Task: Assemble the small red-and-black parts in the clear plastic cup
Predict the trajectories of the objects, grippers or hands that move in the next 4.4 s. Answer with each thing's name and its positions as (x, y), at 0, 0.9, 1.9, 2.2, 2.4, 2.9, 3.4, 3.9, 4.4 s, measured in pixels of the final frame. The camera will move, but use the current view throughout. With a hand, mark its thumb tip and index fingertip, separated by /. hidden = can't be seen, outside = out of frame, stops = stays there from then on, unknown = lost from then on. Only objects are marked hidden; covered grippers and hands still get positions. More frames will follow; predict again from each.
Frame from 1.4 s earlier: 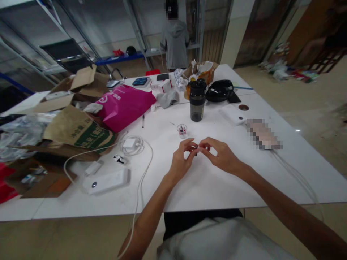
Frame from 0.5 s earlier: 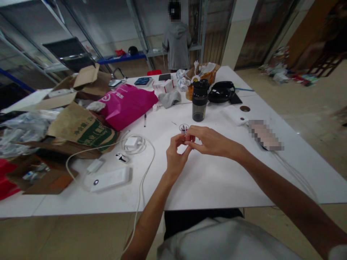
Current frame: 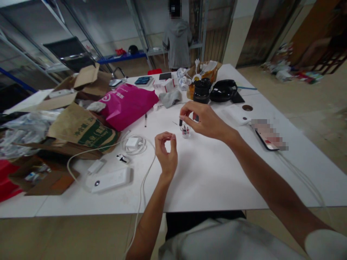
small black cylindrical part: (181, 122) (186, 126) (185, 130) stops
left hand: (174, 136)/(170, 137) (173, 135)/(171, 136) (179, 136)/(175, 136) stops
right hand: (181, 118)/(182, 119) (187, 121)/(187, 123) (185, 126)/(183, 127) stops

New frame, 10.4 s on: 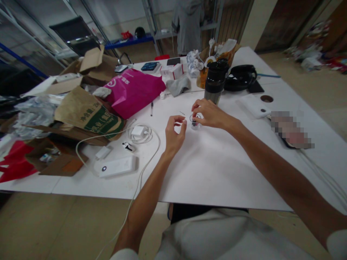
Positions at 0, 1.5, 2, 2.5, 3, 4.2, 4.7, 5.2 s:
small clear plastic cup: (195, 123) (195, 123) (195, 124) (200, 137) (205, 147) stops
small black cylindrical part: (195, 123) (195, 123) (196, 122) (201, 136) (204, 146) (206, 151) stops
left hand: (187, 120)/(184, 120) (191, 122)/(186, 118) (200, 130)/(195, 121) (203, 145)/(200, 134) (205, 158)/(205, 144) (205, 159)/(205, 145) (207, 157)/(208, 144) (206, 157)/(208, 144)
right hand: (195, 118)/(194, 120) (196, 118)/(193, 120) (196, 118)/(195, 121) (201, 133)/(199, 135) (201, 146)/(203, 143) (209, 145)/(206, 147) (210, 139)/(207, 142) (214, 144)/(211, 147)

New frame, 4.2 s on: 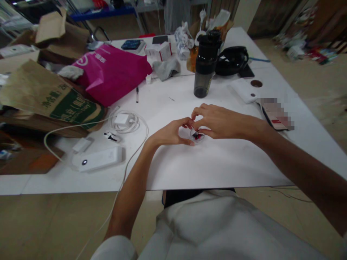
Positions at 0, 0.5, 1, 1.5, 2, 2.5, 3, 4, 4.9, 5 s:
right hand: (199, 130)/(196, 133) (200, 125)/(197, 129) (204, 129)/(201, 133) (203, 134)/(200, 138) (205, 130)/(203, 136) (206, 132)/(203, 138) (201, 131)/(197, 136) (206, 134)/(203, 136) (202, 131)/(199, 135) (201, 131)/(198, 134)

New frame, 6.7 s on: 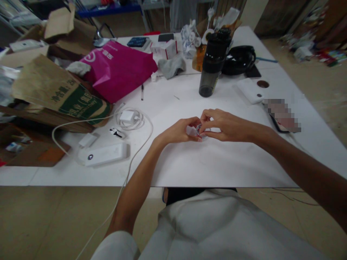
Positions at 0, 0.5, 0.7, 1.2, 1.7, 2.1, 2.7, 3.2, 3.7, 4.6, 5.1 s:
right hand: (204, 134)/(202, 137) (203, 135)/(202, 137) (204, 134)/(203, 135) (206, 134)/(203, 134) (205, 134)/(204, 134) (204, 134)/(204, 132) (201, 135)/(200, 135) (201, 133)/(200, 131) (201, 133)/(202, 131) (211, 135)/(206, 131) (202, 133)/(204, 133)

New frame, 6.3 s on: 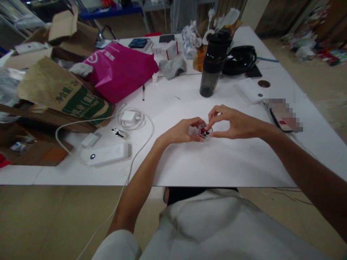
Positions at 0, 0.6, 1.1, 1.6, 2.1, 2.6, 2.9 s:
right hand: (210, 136)/(206, 133) (211, 136)/(209, 135) (210, 135)/(208, 135) (210, 128)/(208, 131) stops

